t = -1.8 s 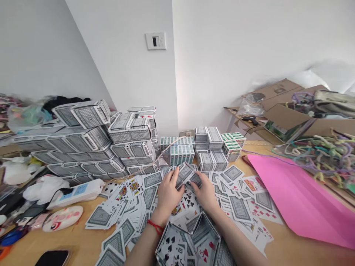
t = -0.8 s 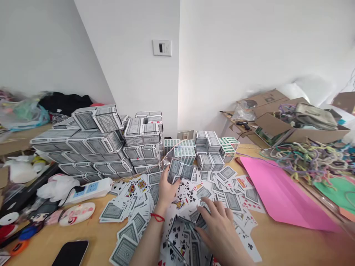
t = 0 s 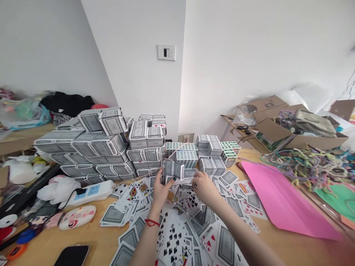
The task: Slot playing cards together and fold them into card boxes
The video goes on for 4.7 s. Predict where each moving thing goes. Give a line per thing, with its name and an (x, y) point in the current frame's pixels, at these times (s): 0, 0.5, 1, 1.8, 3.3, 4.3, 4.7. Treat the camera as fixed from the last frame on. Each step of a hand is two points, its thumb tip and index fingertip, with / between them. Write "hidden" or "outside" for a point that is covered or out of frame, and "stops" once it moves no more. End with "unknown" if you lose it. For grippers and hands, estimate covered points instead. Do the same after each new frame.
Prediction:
small folded playing-card piece: (174, 171) (182, 171) (184, 172) (176, 171) (182, 191) (182, 194) (181, 194)
long strip of interlocked playing cards: (193, 199) (192, 198) (195, 194) (194, 190) (199, 198) stops
left hand: (172, 178)/(163, 167) (180, 178)/(169, 163) (183, 182)/(179, 165) (176, 178)/(178, 171) (173, 192)/(175, 194) (172, 196)/(173, 201) (170, 198)/(171, 201)
right hand: (196, 189)/(191, 190) (202, 166)/(194, 176) (205, 178)/(195, 172) (202, 192)/(201, 166) (200, 212)/(196, 205) (200, 215)/(195, 207) (199, 216)/(194, 206)

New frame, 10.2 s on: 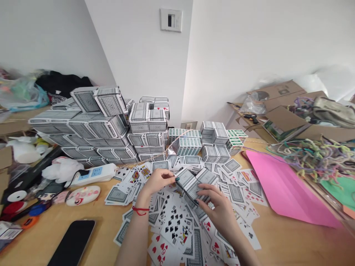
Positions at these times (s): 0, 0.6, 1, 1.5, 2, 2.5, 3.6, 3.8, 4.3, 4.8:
small folded playing-card piece: (185, 179) (185, 179) (185, 179) (184, 180) (185, 179) (185, 177) (188, 169) stops
long strip of interlocked playing cards: (201, 185) (201, 186) (201, 186) (201, 186) (201, 185) (201, 183) (204, 177) stops
left hand: (176, 179)/(174, 184) (177, 175)/(173, 183) (176, 176)/(173, 183) (177, 177)/(174, 180) (180, 177)/(180, 170) (180, 177)/(182, 171) (187, 182)/(177, 162) (186, 182)/(179, 163) (187, 185)/(176, 166) (188, 187)/(175, 166)
right hand: (200, 199)/(198, 197) (200, 200)/(198, 197) (198, 202)/(197, 200) (198, 203)/(196, 200) (198, 199)/(196, 196) (199, 200)/(195, 194) (199, 193)/(195, 189) (198, 191)/(194, 187) (198, 191)/(193, 186) (195, 192)/(192, 190)

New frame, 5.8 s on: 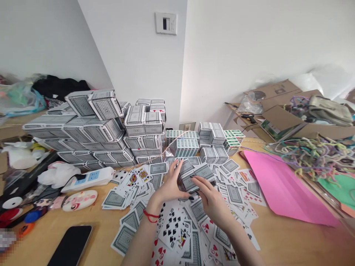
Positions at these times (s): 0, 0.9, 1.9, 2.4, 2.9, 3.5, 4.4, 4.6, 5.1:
left hand: (191, 196)/(183, 161) (191, 195)/(191, 169) (191, 187)/(184, 166) (191, 187)/(188, 168) (190, 188)/(190, 168) (194, 187)/(191, 169) (192, 184)/(191, 171) (191, 184)/(191, 171) (200, 182)/(200, 171)
right hand: (203, 193)/(191, 180) (200, 196)/(194, 186) (198, 196)/(192, 190) (198, 197)/(193, 189) (210, 187)/(212, 178) (211, 184)/(212, 189) (212, 185)/(210, 188) (213, 187)/(208, 186) (214, 191)/(208, 185)

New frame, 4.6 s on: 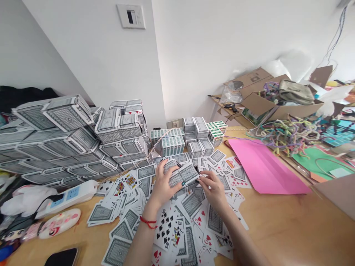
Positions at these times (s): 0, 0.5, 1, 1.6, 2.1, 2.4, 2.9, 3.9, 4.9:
small folded playing-card piece: (177, 174) (179, 173) (179, 174) (181, 175) (175, 183) (172, 179) (175, 185) (171, 191) (173, 194)
long strip of interlocked playing cards: (189, 174) (190, 176) (190, 176) (192, 178) (187, 186) (184, 179) (184, 185) (183, 190) (185, 193)
left hand: (179, 182)/(179, 169) (188, 179)/(186, 168) (190, 181)/(189, 169) (194, 185)/(191, 170) (180, 197)/(181, 173) (175, 192)/(174, 172) (186, 193)/(179, 174) (185, 202)/(171, 177) (189, 208)/(173, 180)
right hand: (201, 181)/(197, 181) (202, 184)/(196, 180) (202, 182)/(199, 184) (199, 189)/(198, 162) (191, 197)/(190, 176) (192, 180)/(192, 165) (188, 177)/(185, 174) (187, 182)/(185, 179) (186, 187)/(185, 185)

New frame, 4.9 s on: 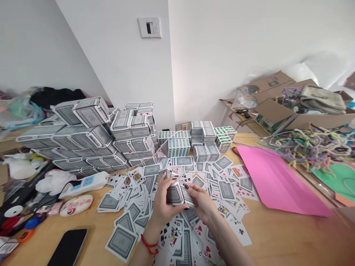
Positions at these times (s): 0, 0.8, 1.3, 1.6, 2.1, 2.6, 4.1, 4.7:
small folded playing-card piece: (174, 194) (176, 193) (179, 193) (179, 193) (181, 202) (174, 207) (174, 212) (175, 212)
long strip of interlocked playing cards: (185, 194) (188, 194) (189, 193) (189, 193) (190, 201) (182, 203) (181, 207) (183, 208)
left hand: (187, 209)/(175, 180) (190, 207)/(177, 181) (189, 202)/(182, 180) (190, 203)/(182, 182) (193, 215)/(186, 194) (167, 218)/(170, 204) (167, 217)/(172, 207) (169, 217)/(175, 208)
right hand: (187, 189)/(186, 187) (190, 185)/(189, 183) (194, 184)/(193, 182) (194, 184)/(193, 183) (190, 185)/(186, 182) (184, 194)/(182, 188) (182, 197)/(183, 193) (183, 197)/(183, 193)

